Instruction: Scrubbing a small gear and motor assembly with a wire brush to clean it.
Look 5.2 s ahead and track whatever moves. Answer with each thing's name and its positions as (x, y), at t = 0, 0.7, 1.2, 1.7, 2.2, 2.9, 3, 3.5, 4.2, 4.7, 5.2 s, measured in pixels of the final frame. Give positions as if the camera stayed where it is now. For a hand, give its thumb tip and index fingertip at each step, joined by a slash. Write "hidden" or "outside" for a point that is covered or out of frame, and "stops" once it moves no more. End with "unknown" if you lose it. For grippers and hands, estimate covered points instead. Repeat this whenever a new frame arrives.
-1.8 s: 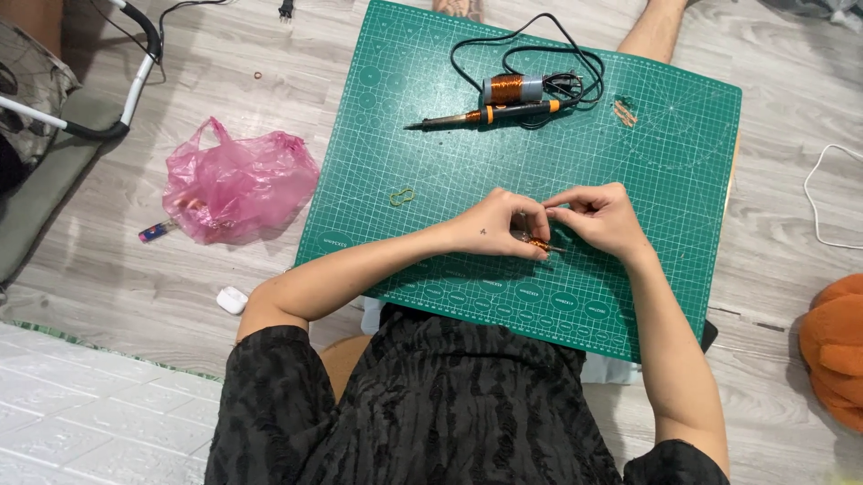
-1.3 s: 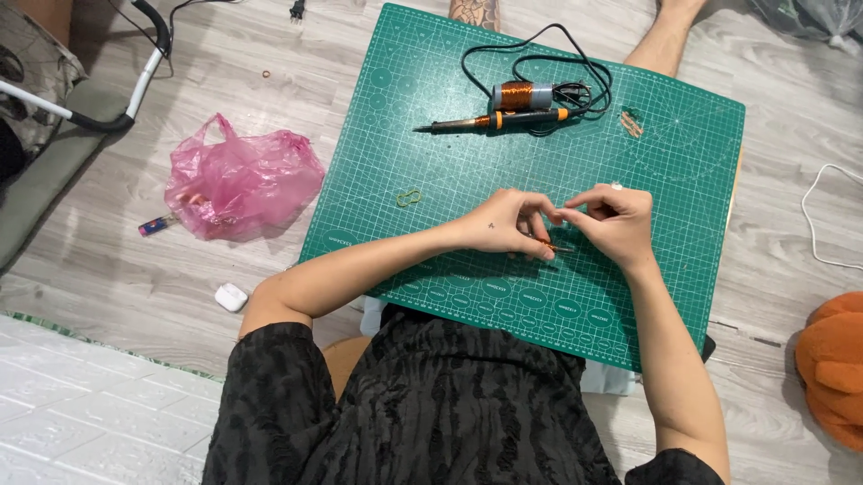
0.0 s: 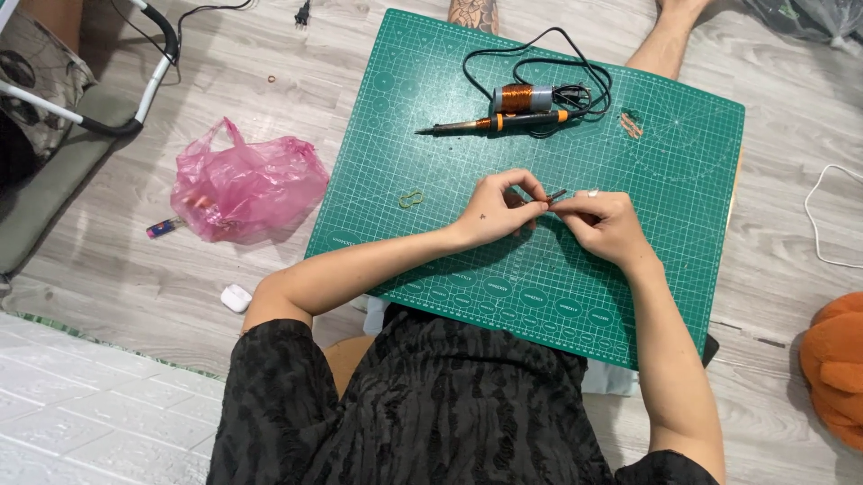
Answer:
copper-wound motor armature: (519, 206) (522, 207) (527, 239) (519, 234) (523, 188) (518, 166) (519, 166) (517, 168) (513, 169) (510, 170) (508, 174)
left hand: (540, 205)/(543, 201) (541, 206)/(546, 201) (555, 253)/(559, 247) (553, 248)/(545, 251) (550, 215)/(552, 209) (543, 194)/(548, 189) (543, 193)/(550, 190) (538, 195)/(549, 188) (538, 200)/(548, 190) (537, 202)/(544, 192) (533, 206)/(543, 197)
right hand: (562, 207)/(550, 211) (567, 207)/(556, 210) (558, 216)/(559, 212) (550, 205)/(590, 208) (576, 177)/(594, 144) (580, 178)/(584, 169) (582, 176)/(582, 172) (582, 175)/(580, 174) (584, 173)/(582, 174) (594, 171)/(591, 175) (720, 173)/(740, 185)

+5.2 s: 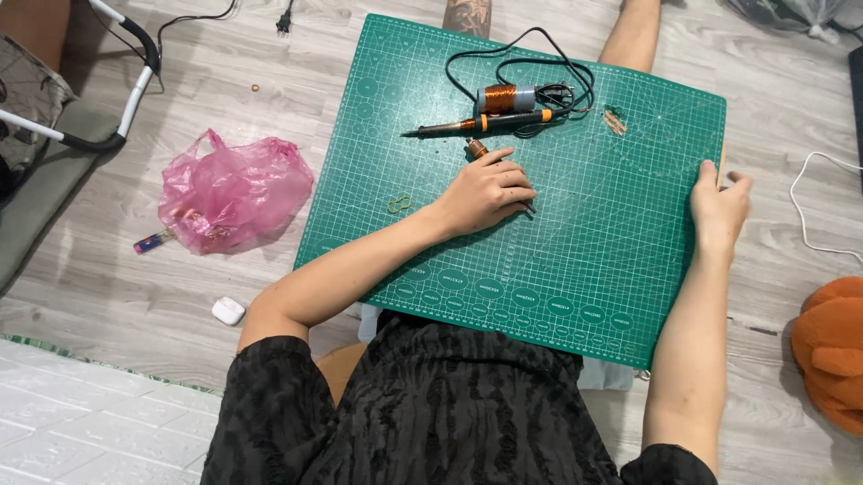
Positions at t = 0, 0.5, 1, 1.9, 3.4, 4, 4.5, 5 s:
copper-wound motor armature: (496, 174) (496, 175) (495, 159) (510, 144) (514, 130) (521, 107) (508, 167) (514, 204)
green cutting mat on a lap table: (511, 190) (512, 194) (519, 196) (529, 188) (515, 240) (528, 182) stops
left hand: (523, 205)/(532, 196) (523, 206)/(530, 197) (523, 191)/(531, 180) (544, 176)/(556, 160) (545, 138)/(554, 130) (499, 130)/(522, 124) outside (300, 13)/(244, 9)
right hand: (710, 166)/(730, 176) (710, 153)/(703, 180) (718, 154)/(710, 184) (741, 121)/(742, 145) (710, 167)/(709, 183) (688, 149)/(692, 131) (521, 190)/(515, 167) (527, 219)/(524, 208)

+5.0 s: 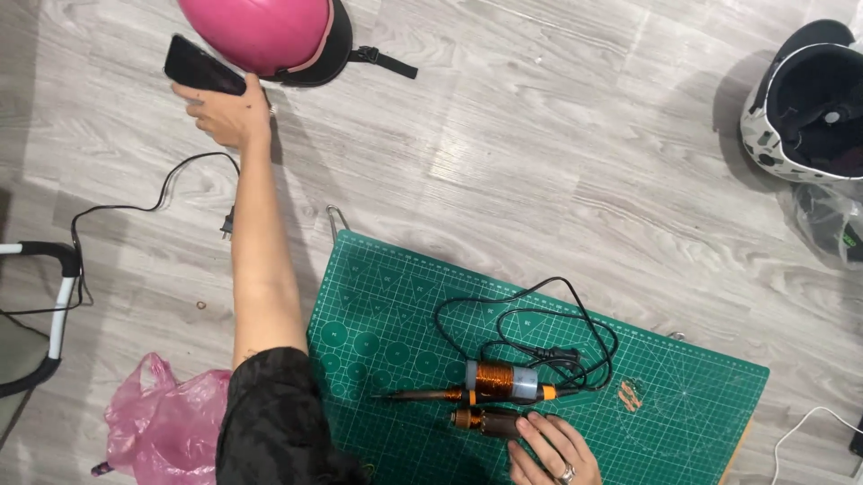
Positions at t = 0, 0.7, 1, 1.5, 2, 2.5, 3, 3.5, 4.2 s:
copper-wound motor armature: (500, 424) (502, 409) (505, 406) (518, 412) outside (537, 476) (556, 482) outside (559, 474)
green cutting mat on a lap table: (512, 424) (512, 424) (512, 424) (512, 424) (544, 483) outside outside outside outside
black smartphone: (213, 74) (228, 58) (229, 55) (252, 188) stops
left hand: (247, 78)/(170, 88) (268, 54)/(227, 95) (269, 48)/(227, 93) (314, 185)/(299, 159) (340, 454)/(329, 408) (332, 436)/(326, 405) outside/(326, 450) (270, 435)/(248, 425) (334, 460)/(333, 458)
right hand: (513, 448)/(511, 444) (512, 440)/(512, 433) (515, 435)/(516, 429) (531, 436)/(531, 430) outside outside/(559, 484) outside outside outside/(583, 482)

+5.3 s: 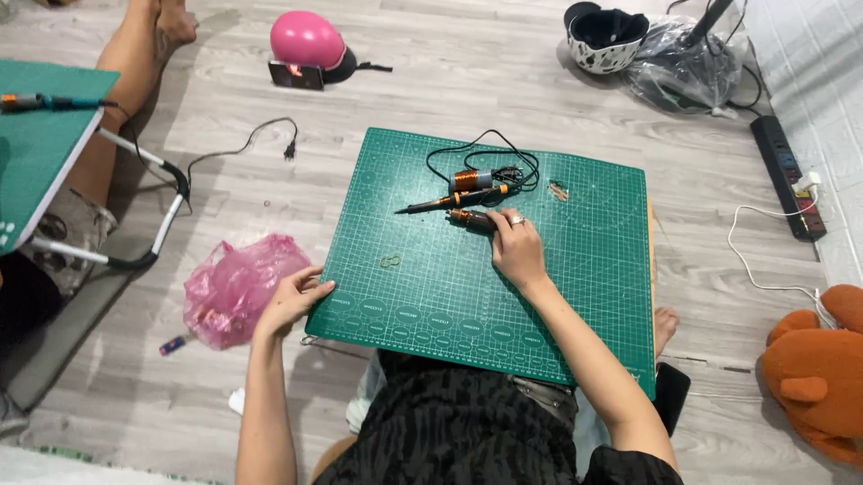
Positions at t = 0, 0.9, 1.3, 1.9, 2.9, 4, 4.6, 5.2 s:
copper-wound motor armature: (479, 221) (477, 228) (467, 223) (463, 231) (463, 214) (473, 225) (470, 220) (470, 216)
green cutting mat on a lap table: (491, 253) (467, 254) stops
left hand: (340, 284)/(331, 268) (481, 248)/(500, 213) (485, 239)/(481, 221) (492, 233)/(496, 218) (481, 216)/(489, 195) (492, 229)/(493, 219) (487, 221)/(490, 216) (489, 219)/(490, 213)
right hand: (498, 232)/(489, 214) (488, 236)/(490, 222) (486, 234)/(494, 218) (490, 231)/(500, 223) (499, 224)/(490, 222) (507, 219)/(510, 220) (512, 222)/(503, 222) (520, 217)/(508, 215)

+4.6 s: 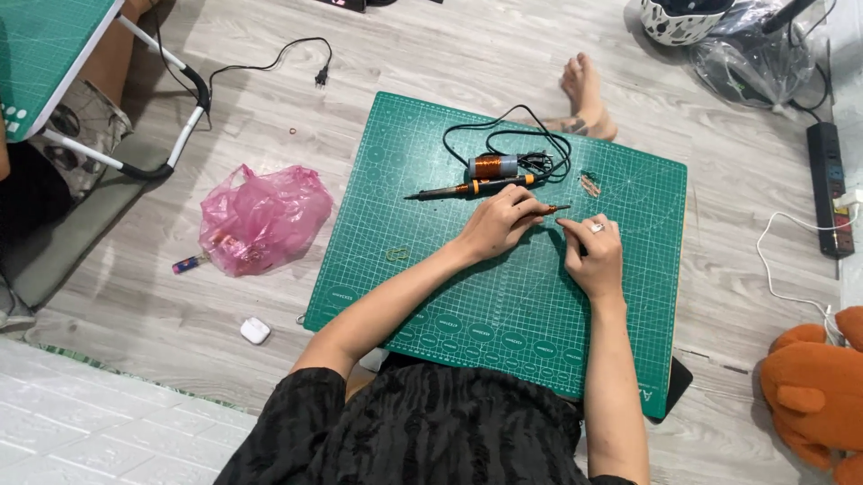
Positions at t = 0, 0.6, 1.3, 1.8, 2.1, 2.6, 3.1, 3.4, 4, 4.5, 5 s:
copper-wound motor armature: (520, 212) (523, 208) (517, 210) (515, 202) (506, 194) (516, 209) (518, 212) (518, 238) (514, 237) (519, 237) (511, 220)
left hand: (540, 217)/(544, 212) (543, 216)/(546, 209) (539, 215)/(542, 209) (534, 208)/(537, 202) (526, 203)/(526, 197) (533, 216)/(534, 211) (535, 216)/(540, 208) (540, 249)/(540, 239) (532, 253)/(538, 239) (536, 251)/(541, 225) (529, 228)/(534, 219)
right hand: (567, 224)/(557, 221) (576, 219)/(564, 215) (576, 219)/(563, 214) (570, 212)/(559, 209) (564, 203)/(552, 200) (571, 211)/(559, 212) (554, 222)/(543, 222) (549, 217)/(545, 216) (550, 219)/(559, 220) (552, 224)/(563, 230) (545, 224)/(555, 230)

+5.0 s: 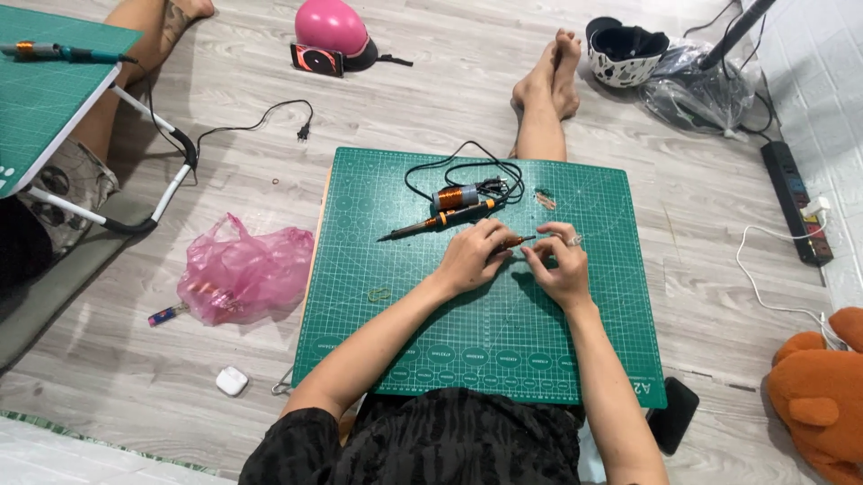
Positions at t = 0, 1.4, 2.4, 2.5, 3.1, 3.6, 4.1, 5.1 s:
copper-wound motor armature: (491, 247) (473, 224) (495, 260) (493, 253) (481, 234) (494, 260) (495, 261) (492, 255)
left hand: (509, 253)/(513, 242) (495, 221)/(496, 207) (515, 276)/(513, 261) (514, 265)/(512, 254) (502, 231)/(504, 226) (516, 272)/(512, 258) (514, 270)/(510, 257) (515, 251)/(520, 252)
right hand: (524, 245)/(535, 250) (526, 239)/(515, 235) (522, 242)/(539, 250) (522, 240)/(540, 248) (521, 244)/(512, 244) (517, 240)/(517, 241) (521, 246)/(531, 250) (520, 257)/(528, 256)

